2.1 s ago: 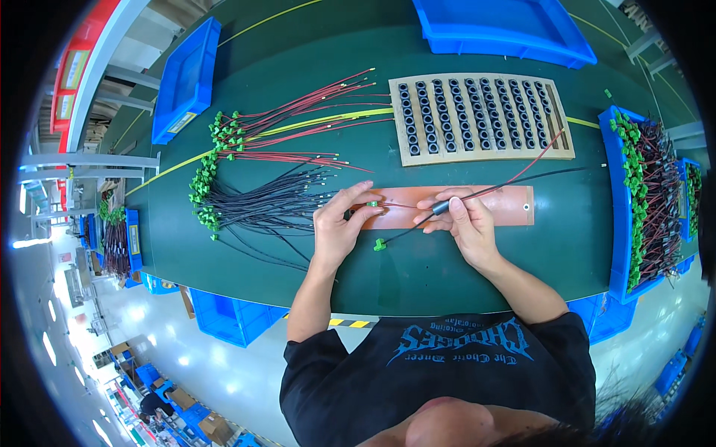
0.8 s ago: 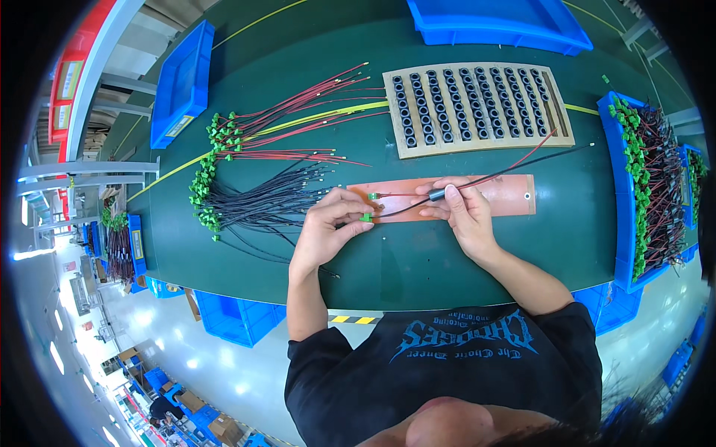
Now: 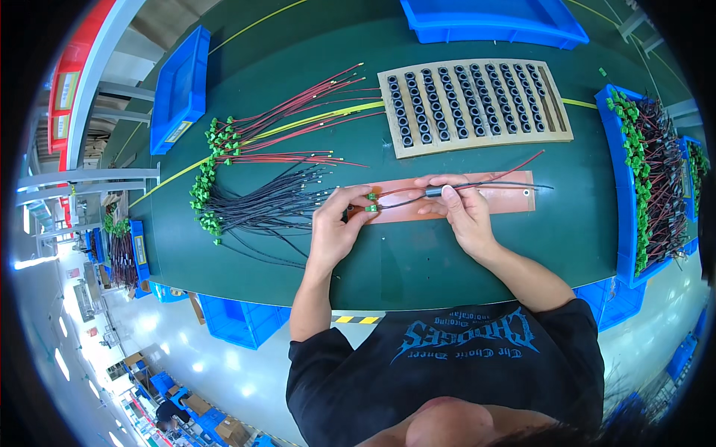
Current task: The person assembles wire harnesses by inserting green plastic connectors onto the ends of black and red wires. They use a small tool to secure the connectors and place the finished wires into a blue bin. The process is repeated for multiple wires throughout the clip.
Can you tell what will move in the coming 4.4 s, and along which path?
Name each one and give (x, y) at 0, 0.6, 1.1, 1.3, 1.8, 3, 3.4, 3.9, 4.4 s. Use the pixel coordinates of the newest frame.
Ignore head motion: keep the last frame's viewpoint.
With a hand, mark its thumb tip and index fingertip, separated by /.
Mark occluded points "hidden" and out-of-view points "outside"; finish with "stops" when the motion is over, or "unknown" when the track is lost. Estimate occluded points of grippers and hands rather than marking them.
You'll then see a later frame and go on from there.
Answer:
red and black wire harness with ferrite core and green connectors: (434, 192) (434, 190) (428, 194) (428, 193) (433, 194) (457, 168) (457, 169) (461, 168) (461, 176)
left hand: (371, 214)/(370, 189) (418, 217)/(437, 194) (347, 170)/(349, 150) (400, 181)/(407, 169) (365, 169)/(368, 155) (434, 176)/(431, 167) (441, 177)/(441, 173) (444, 181)/(443, 174) (450, 185)/(448, 182)
right hand: (447, 189)/(430, 179) (420, 202)/(423, 197) (419, 206)/(419, 192) (423, 202)/(421, 190) (432, 192)/(427, 181) (465, 162)/(457, 159) (466, 164)/(457, 161) (468, 163)/(460, 157) (468, 171)/(474, 164)

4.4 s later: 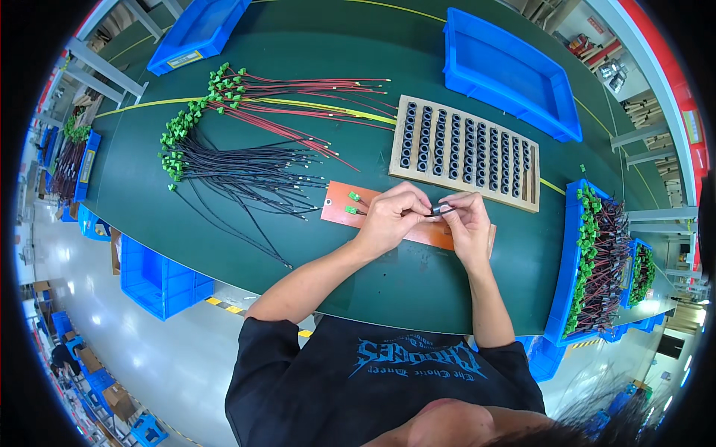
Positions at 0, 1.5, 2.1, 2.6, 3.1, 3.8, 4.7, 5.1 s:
red and black wire harness with ferrite core and green connectors: (437, 210) (432, 226) (442, 221) (439, 223) (438, 225) (438, 223) (436, 228) (425, 224)
left hand: (425, 215)/(425, 211) (436, 231)/(437, 213) (441, 226)/(447, 225) (441, 222)/(447, 218) (436, 223)/(441, 221) (439, 227)/(438, 227) (442, 235)/(443, 225) (435, 239)/(438, 223)
right hand: (444, 208)/(452, 203) (480, 206)/(473, 206) (458, 219)/(454, 214) (462, 216)/(458, 212) (462, 218)/(458, 214) (457, 216)/(445, 214) (456, 226)/(453, 223) (459, 228)/(461, 226)

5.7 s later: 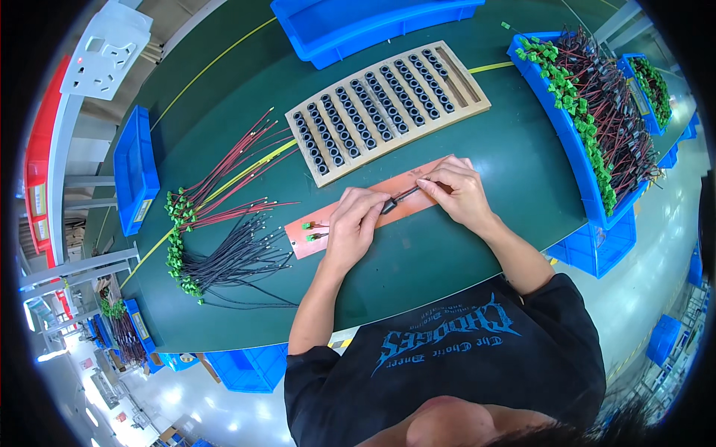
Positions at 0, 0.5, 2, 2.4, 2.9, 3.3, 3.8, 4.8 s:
left hand: (389, 211)/(384, 195) (387, 213)/(378, 194) (367, 208)/(372, 199) (371, 216)/(378, 195) (369, 212)/(371, 203) (373, 212)/(374, 204) (385, 216)/(377, 199) (384, 211)/(379, 203)
right hand: (421, 184)/(427, 182) (421, 184)/(426, 183) (428, 175)/(438, 179) (427, 177)/(435, 180) (428, 176)/(435, 180) (428, 176)/(436, 179) (428, 176)/(434, 178) (435, 171)/(447, 179)

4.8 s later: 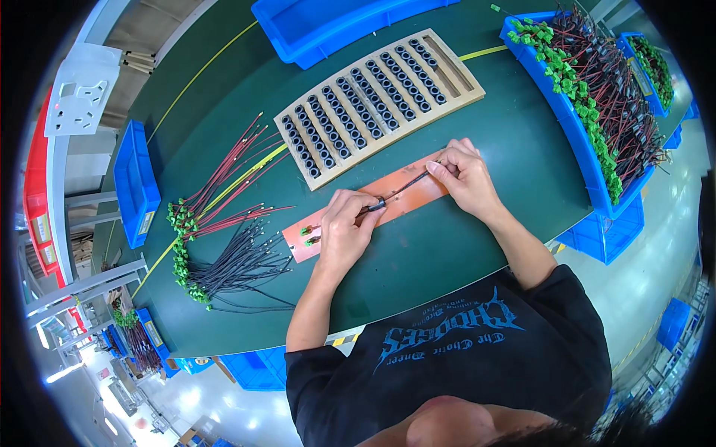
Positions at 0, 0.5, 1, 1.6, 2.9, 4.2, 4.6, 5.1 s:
right hand: (429, 166)/(443, 173) (432, 164)/(446, 171) (431, 166)/(447, 174) (432, 166)/(444, 170) (434, 167)/(446, 172) (435, 164)/(451, 172) (433, 167)/(448, 174) (424, 184)/(432, 157)

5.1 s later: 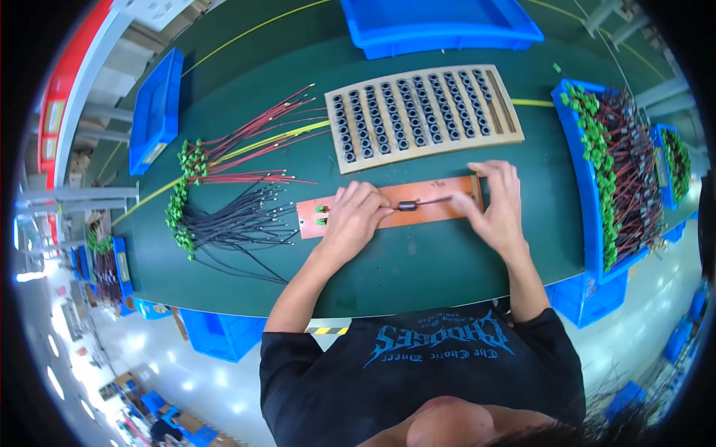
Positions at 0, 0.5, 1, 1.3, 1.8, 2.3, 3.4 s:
red and black wire harness with ferrite core and green connectors: (407, 206) (395, 203) (406, 205) (403, 204) (400, 208) (404, 210) (356, 188)
left hand: (388, 211)/(385, 205) (388, 204)/(384, 202) (393, 213)/(386, 210) (390, 216)/(385, 208) (393, 218)/(387, 210) (394, 218)/(391, 214) (366, 205)/(363, 170)
right hand: (449, 201)/(463, 179) (408, 196)/(414, 192) (416, 213)/(406, 201) (407, 217)/(391, 199) (403, 207)/(394, 200) (404, 226)/(411, 208) (429, 165)/(433, 131)

